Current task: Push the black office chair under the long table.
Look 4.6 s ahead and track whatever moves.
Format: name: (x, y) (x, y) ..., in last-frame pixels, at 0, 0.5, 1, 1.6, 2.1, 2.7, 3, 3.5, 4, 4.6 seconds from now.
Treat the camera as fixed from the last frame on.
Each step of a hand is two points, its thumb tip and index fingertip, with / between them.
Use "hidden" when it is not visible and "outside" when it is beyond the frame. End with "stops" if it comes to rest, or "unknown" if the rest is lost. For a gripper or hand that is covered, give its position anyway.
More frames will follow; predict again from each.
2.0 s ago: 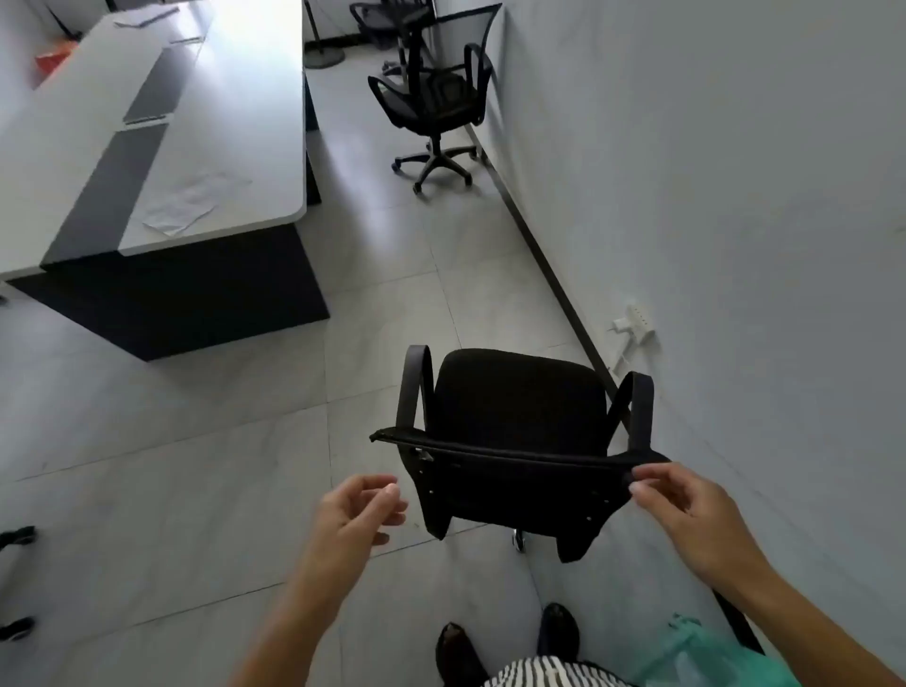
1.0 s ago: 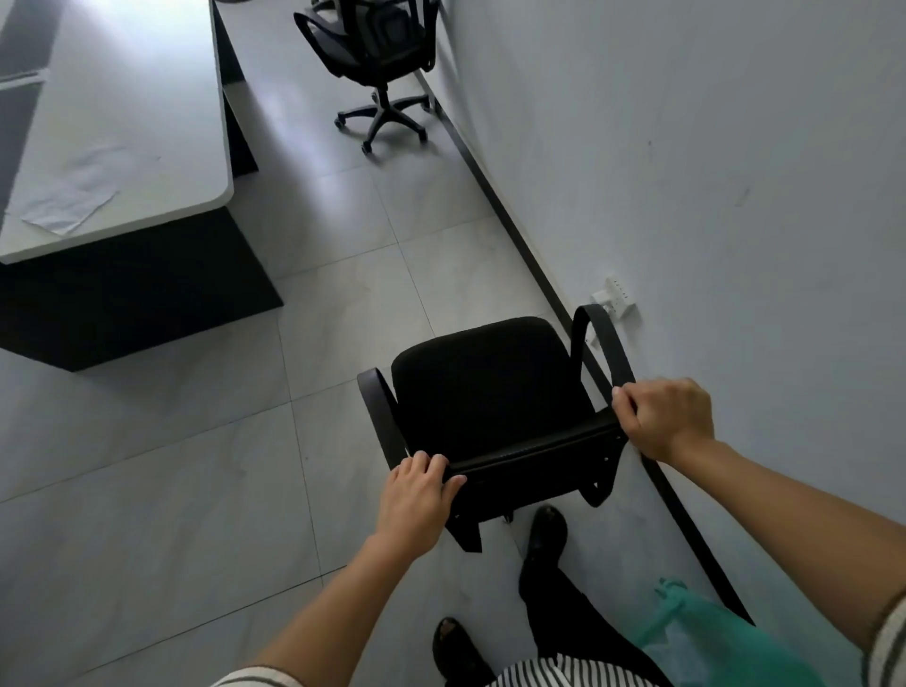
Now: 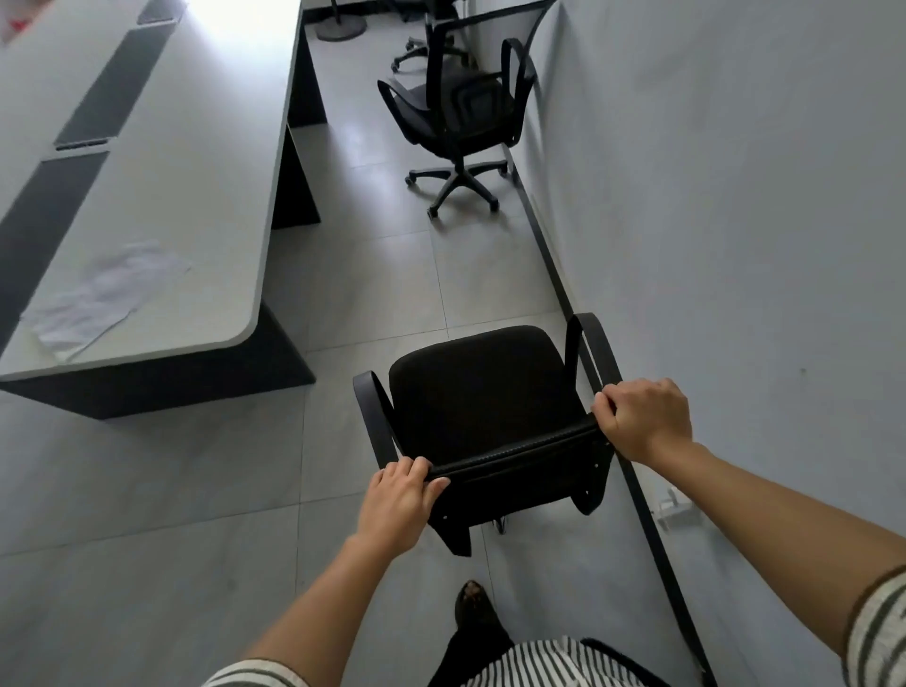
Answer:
black office chair: (484, 418) (463, 335) (444, 272) (427, 230) (422, 218) (381, 221) (344, 220) (327, 216) (323, 215) (323, 208)
left hand: (444, 476)/(432, 473) (444, 332)/(436, 336) (447, 229)/(439, 241) (435, 168)/(427, 183) (465, 122)/(459, 135) (402, 113)/(399, 127) (343, 116)/(342, 130) (315, 118)/(313, 136) (281, 125)/(284, 138) (284, 111)/(280, 123)
right hand: (602, 390)/(620, 420) (555, 236)/(571, 258) (520, 138)/(522, 153) (480, 79)/(481, 93) (440, 38)/(445, 50) (376, 36)/(389, 64) (343, 40)/(355, 70) (288, 55)/(300, 68) (287, 63)/(291, 69) (291, 59)/(289, 62)

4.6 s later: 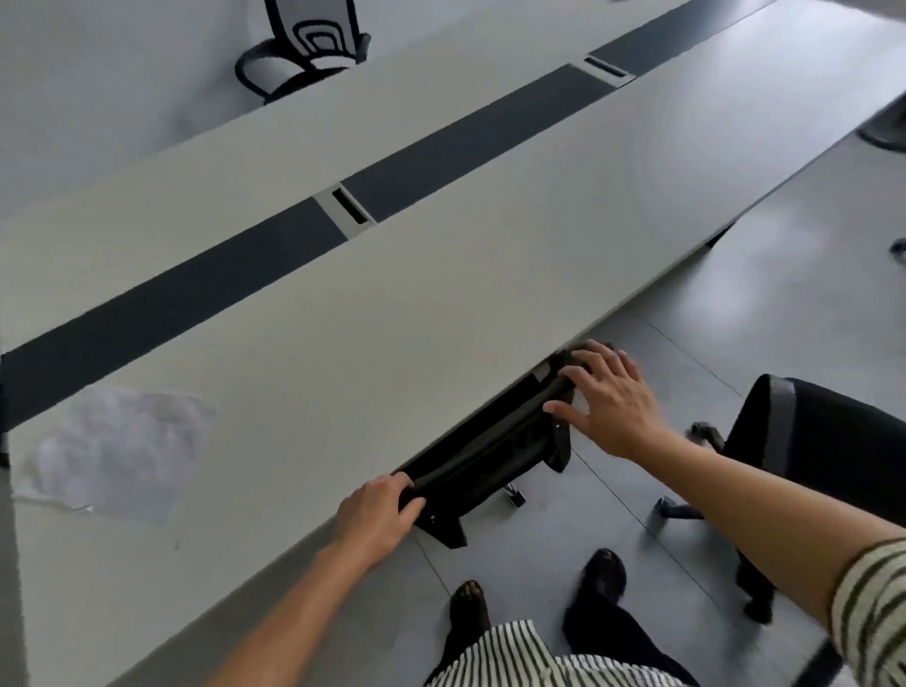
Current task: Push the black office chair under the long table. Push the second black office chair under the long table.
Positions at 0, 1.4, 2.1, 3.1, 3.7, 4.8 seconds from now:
black office chair: (488, 453) (543, 378) stops
black office chair: (828, 460) outside outside outside outside outside
left hand: (423, 489)/(414, 481) outside outside outside outside (903, 165)/(894, 191)
right hand: (550, 401)/(564, 375) outside outside outside outside outside

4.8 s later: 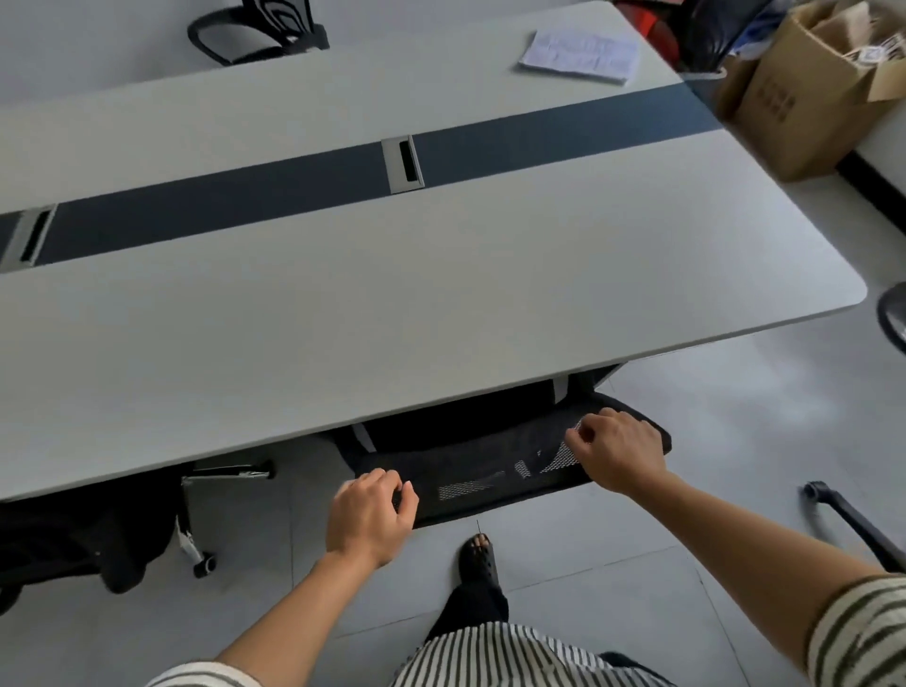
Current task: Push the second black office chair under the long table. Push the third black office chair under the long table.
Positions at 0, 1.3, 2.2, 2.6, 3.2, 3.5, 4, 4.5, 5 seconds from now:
black office chair: (481, 446) (433, 393) stops
black office chair: (866, 527) (866, 527) (866, 527) outside outside outside outside outside outside
left hand: (406, 482)/(397, 507) (796, 673)/(797, 670) outside outside outside outside outside outside outside
right hand: (571, 428)/(586, 448) outside outside outside outside outside outside outside outside

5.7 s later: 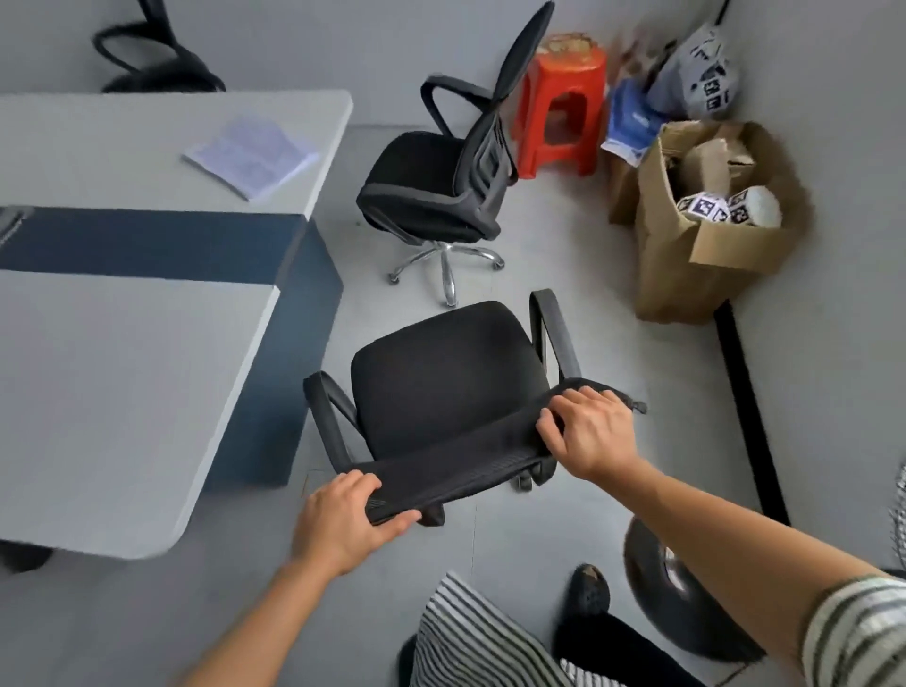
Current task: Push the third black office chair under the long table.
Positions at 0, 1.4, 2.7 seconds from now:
black office chair: (453, 399) (348, 205) (427, 137)
left hand: (416, 510)/(378, 495) (399, 248)/(370, 292) (494, 157)/(498, 145)
right hand: (549, 406)/(567, 427) (396, 176)/(415, 186) (642, 125)/(639, 126)

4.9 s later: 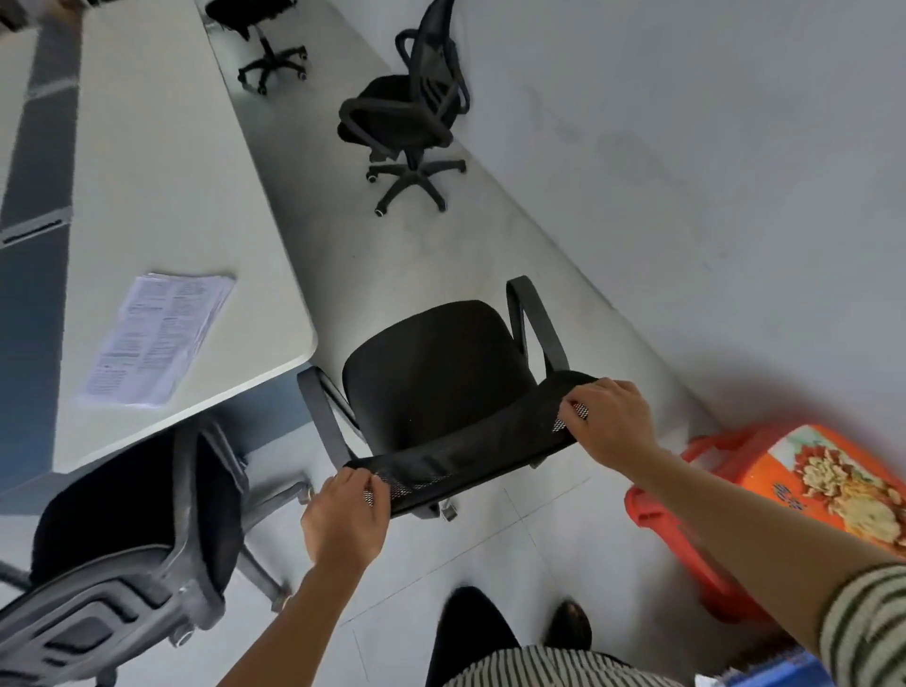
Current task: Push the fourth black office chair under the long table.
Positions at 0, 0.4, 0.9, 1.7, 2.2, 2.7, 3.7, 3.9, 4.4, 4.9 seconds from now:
black office chair: (446, 399) (465, 349) (482, 300) (462, 247) (408, 221) (358, 213) (304, 219) (302, 222) (303, 228) (277, 214)
left hand: (376, 477)/(374, 502) (400, 375)/(398, 398) (458, 286)/(456, 306) (490, 192)/(494, 214) (415, 157)/(420, 172) (386, 118)/(394, 127) (289, 103)/(300, 112) (269, 113)/(280, 122) (266, 106)/(276, 116) (280, 70)/(283, 66)
right hand: (566, 397)/(569, 410) (565, 310)/(577, 329) (599, 219)/(606, 240) (555, 109)/(563, 123) (467, 86)/(478, 98) (388, 60)/(398, 68) (252, 61)/(264, 69) (244, 72)/(255, 77) (243, 70)/(252, 75) (326, 50)/(320, 49)

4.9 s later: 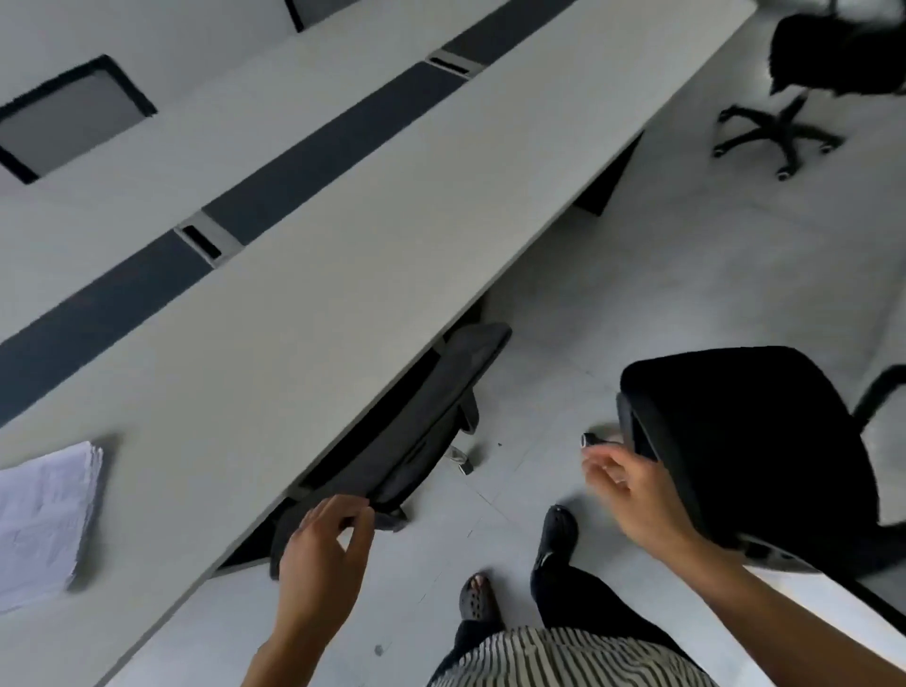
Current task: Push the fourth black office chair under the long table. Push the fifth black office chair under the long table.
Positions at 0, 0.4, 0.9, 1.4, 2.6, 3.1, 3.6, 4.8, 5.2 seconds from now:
black office chair: (757, 450) (757, 450) (804, 480) (789, 457) (764, 286) (749, 236) (697, 182) (690, 113) (728, 76)
left hand: (367, 512)/(377, 516) (615, 545)/(632, 551) outside outside (838, 332)/(806, 306) (900, 230)/(852, 253) (788, 180)/(768, 201) (702, 122)/(689, 143) (739, 102)/(731, 108)
right hand: (585, 471)/(578, 459) outside outside outside outside outside (829, 117)/(826, 135) (736, 72)/(736, 84) (841, 58)/(840, 59)

